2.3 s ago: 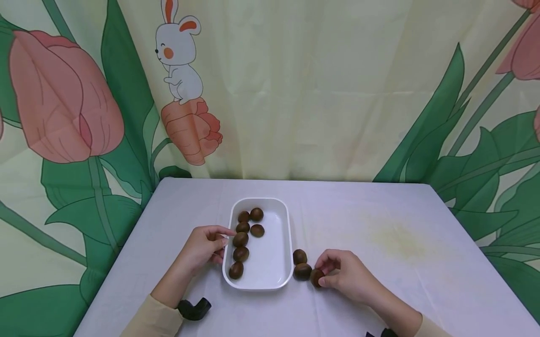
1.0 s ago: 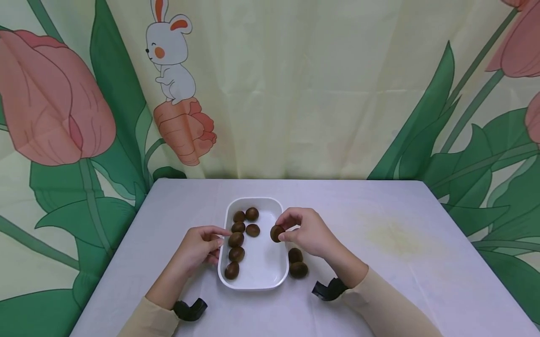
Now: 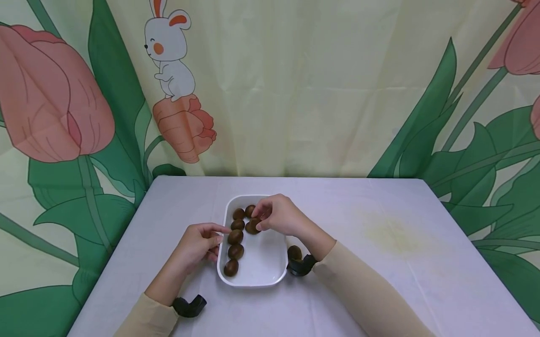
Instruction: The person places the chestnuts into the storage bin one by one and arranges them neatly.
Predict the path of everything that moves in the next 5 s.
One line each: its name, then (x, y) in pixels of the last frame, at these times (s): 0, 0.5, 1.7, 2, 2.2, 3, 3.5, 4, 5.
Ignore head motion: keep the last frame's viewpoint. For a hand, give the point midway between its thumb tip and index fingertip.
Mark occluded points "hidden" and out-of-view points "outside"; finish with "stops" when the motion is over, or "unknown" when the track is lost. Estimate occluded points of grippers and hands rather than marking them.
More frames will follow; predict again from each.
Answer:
right hand: (257, 225) (252, 227) (252, 233) (253, 228) (253, 225) (274, 227) (296, 232) (302, 247) (297, 254)

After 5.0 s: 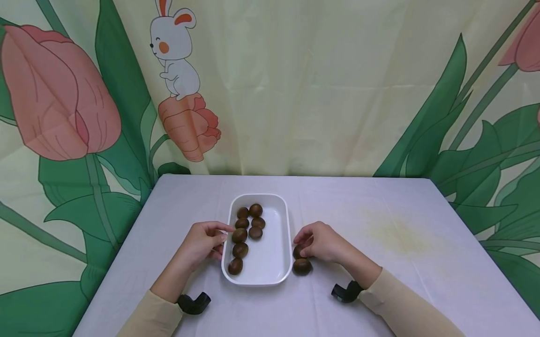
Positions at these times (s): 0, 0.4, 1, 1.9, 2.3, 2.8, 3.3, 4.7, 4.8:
brown chestnut: (300, 252) (302, 249) (311, 240) (299, 232) (287, 230) (271, 234) (260, 238) (256, 246) (256, 247)
right hand: (301, 253) (304, 251) (312, 241) (301, 232) (289, 230) (272, 233) (260, 239) (257, 248) (257, 248)

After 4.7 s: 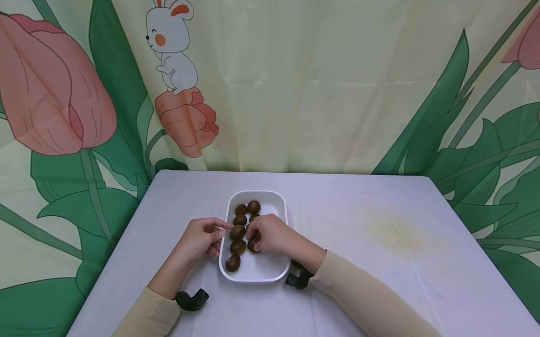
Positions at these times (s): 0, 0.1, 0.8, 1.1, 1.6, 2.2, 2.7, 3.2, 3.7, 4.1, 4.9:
right hand: (255, 246) (255, 246) (256, 240) (254, 235) (255, 234) (270, 231) (288, 236) (302, 243) (305, 252) (302, 260) (306, 262)

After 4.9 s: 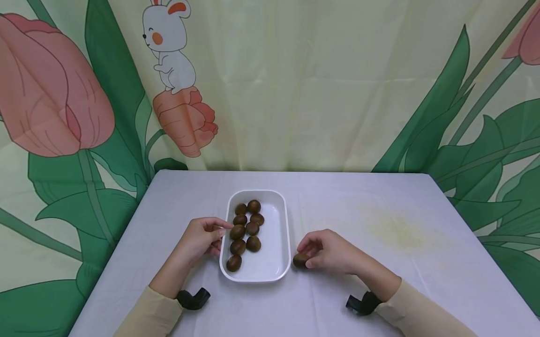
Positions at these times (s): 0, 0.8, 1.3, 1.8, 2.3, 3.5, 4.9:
brown chestnut: (300, 260) (294, 229) (272, 238) (259, 251) (255, 257) stops
right hand: (306, 261) (299, 232) (276, 239) (263, 253) (259, 259) (254, 261) (252, 247)

